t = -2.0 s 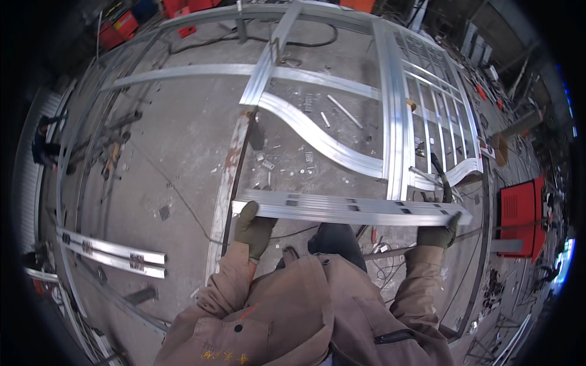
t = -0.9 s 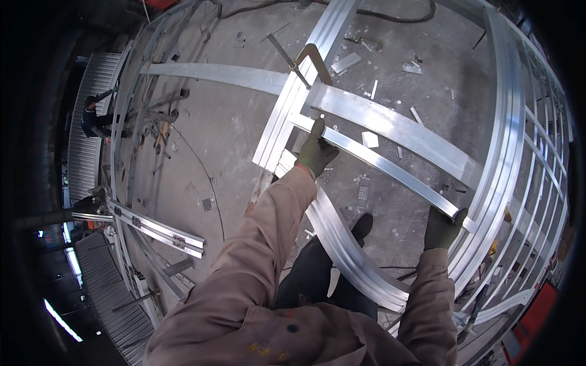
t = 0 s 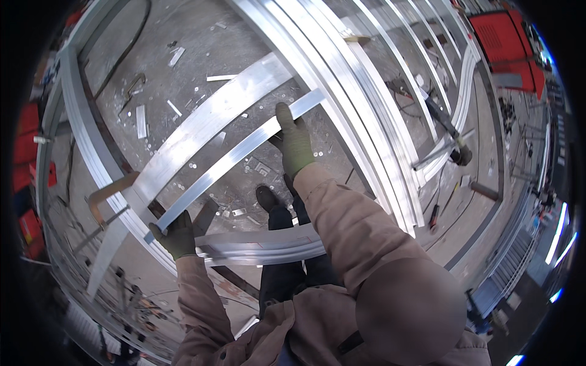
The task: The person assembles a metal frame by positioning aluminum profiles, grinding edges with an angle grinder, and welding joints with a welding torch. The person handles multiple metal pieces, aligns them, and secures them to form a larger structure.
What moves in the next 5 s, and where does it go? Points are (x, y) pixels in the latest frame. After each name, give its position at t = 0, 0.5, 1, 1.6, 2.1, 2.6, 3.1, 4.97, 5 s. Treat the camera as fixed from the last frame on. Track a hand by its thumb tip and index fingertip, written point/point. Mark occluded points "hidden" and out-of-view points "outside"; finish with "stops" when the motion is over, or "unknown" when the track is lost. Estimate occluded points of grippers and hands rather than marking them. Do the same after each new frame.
aluminum profile with square holes: (231, 158) (228, 151) (222, 154) (230, 164) (152, 63) (136, 53) (131, 45) (122, 56) (123, 56)
aluminum profile with square holes: hidden hidden hidden (225, 154) (172, 97) (139, 57) (134, 50) (128, 62) (128, 63)
left hand: (149, 224)/(158, 207) (146, 222)/(156, 203) (140, 224)/(150, 206) (146, 224)/(153, 205) (92, 116)/(112, 103) (88, 100)/(106, 93) (87, 91)/(103, 88) (86, 99)/(91, 97) (85, 100)/(91, 98)
right hand: (279, 104)/(280, 110) (270, 106)/(275, 115) (269, 115)/(275, 118) (279, 107)/(284, 103) outside/(233, 3) outside outside outside outside

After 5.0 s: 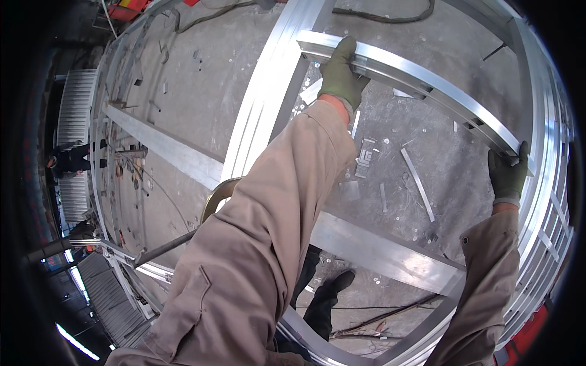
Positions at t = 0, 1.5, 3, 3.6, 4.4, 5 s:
aluminum profile with square holes: (430, 80) outside outside (359, 354) (344, 330) (356, 312)
aluminum profile with square holes: (425, 95) outside outside (371, 350) (357, 326) (367, 308)
left hand: (349, 38)/(351, 43) outside outside outside outside (344, 358)/(377, 358)
right hand: (523, 140)/(507, 137) outside outside outside outside outside

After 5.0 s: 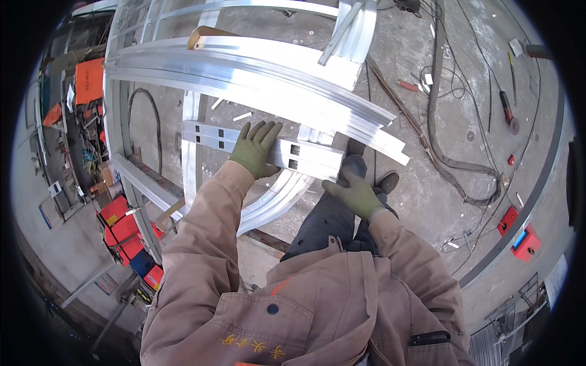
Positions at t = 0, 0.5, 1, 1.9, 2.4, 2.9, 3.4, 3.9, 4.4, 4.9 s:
red and black angle grinder: (508, 113) (508, 113) (508, 113) (508, 113) (508, 114) (534, 138) (520, 252) (481, 276) (440, 331) (415, 298)
left hand: (275, 168)/(279, 123) (299, 165)/(306, 156) (448, 246)/(455, 239) (495, 219)/(493, 212) (508, 153)/(505, 146) (506, 211)/(505, 198) (500, 244)/(507, 223) (455, 290)/(456, 272) (397, 314)/(407, 294) (385, 320)/(387, 294)
right hand: (327, 184)/(336, 178) (421, 210)/(419, 209) (455, 235)/(450, 234) (510, 161)/(503, 164) (514, 133)/(508, 132) (532, 161)/(530, 163) (533, 270)/(533, 268) (467, 279)/(471, 264) (428, 322)/(449, 324) (411, 291)/(420, 270)

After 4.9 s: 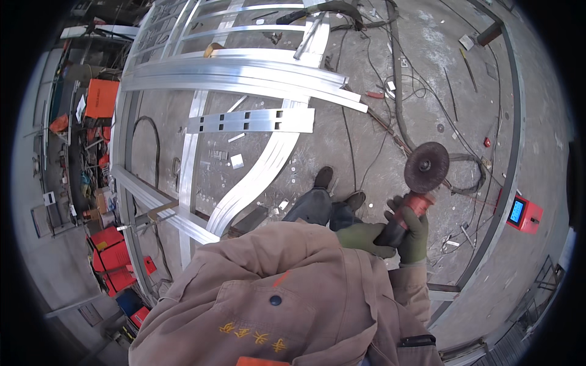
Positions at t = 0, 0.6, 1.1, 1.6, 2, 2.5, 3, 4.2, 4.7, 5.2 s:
red and black angle grinder: (412, 207) (340, 185) (323, 182) (334, 179) (321, 182) (319, 183) (316, 185) (302, 174) stops
left hand: (393, 257)/(386, 241) (317, 243)/(330, 214) (301, 227)/(318, 208) (294, 168)/(293, 146) (293, 141)/(299, 122) (292, 137)/(295, 124) (282, 145)/(285, 131) (289, 146)/(290, 131) stops
right hand: (406, 208)/(408, 194) (348, 184)/(346, 182) (335, 178)/(331, 180) (333, 180)/(339, 181) (321, 185)/(330, 184) (318, 189)/(328, 187) (314, 191)/(325, 188) (302, 182)/(314, 178) stops

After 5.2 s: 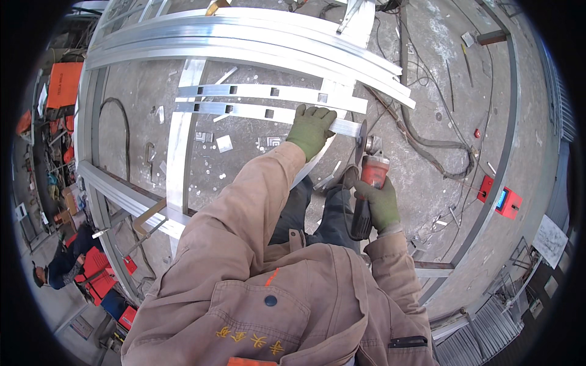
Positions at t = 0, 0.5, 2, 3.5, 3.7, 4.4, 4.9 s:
aluminum profile with square holes: (266, 113) (266, 113) (262, 126) (262, 135) (261, 135) (259, 135) (254, 133)
red and black angle grinder: (373, 178) (370, 182) (368, 191) (364, 197) (366, 194) (368, 195) (385, 164)
left hand: (330, 133)/(334, 116) (329, 134)/(333, 115) (333, 146)/(333, 134) (332, 155)/(333, 135) (331, 155)/(333, 135) (331, 154)/(332, 134) (327, 107)/(322, 81)
right hand: (357, 180)/(366, 176) (355, 186)/(364, 182) (353, 196)/(362, 190) (349, 203)/(359, 196) (350, 200)/(360, 194) (353, 202)/(362, 194) (372, 168)/(377, 164)

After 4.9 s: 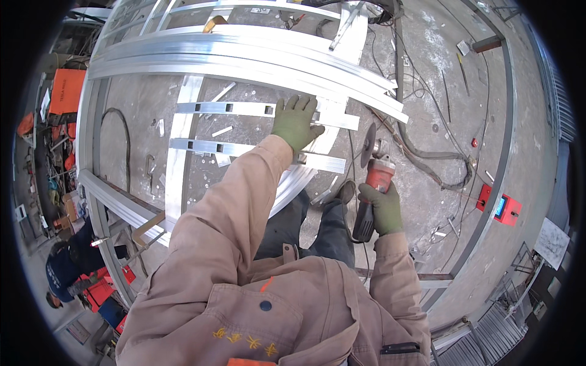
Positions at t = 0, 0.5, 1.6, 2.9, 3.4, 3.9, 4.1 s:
aluminum profile with square holes: (264, 110) (266, 110) (263, 119) (259, 129) (259, 128) stops
red and black angle grinder: (377, 180) (372, 164) (370, 178) (376, 185) (367, 183) (366, 184) (368, 189)
left hand: (321, 125)/(315, 99) (314, 125)/(317, 109) (324, 134)/(320, 119) (312, 143)/(312, 123) stops
right hand: (364, 185)/(370, 180) (358, 171)/(366, 165) (356, 184)/(365, 178) (362, 193)/(369, 185) (352, 190)/(360, 182) (352, 189)/(360, 182) (355, 195)/(363, 186)

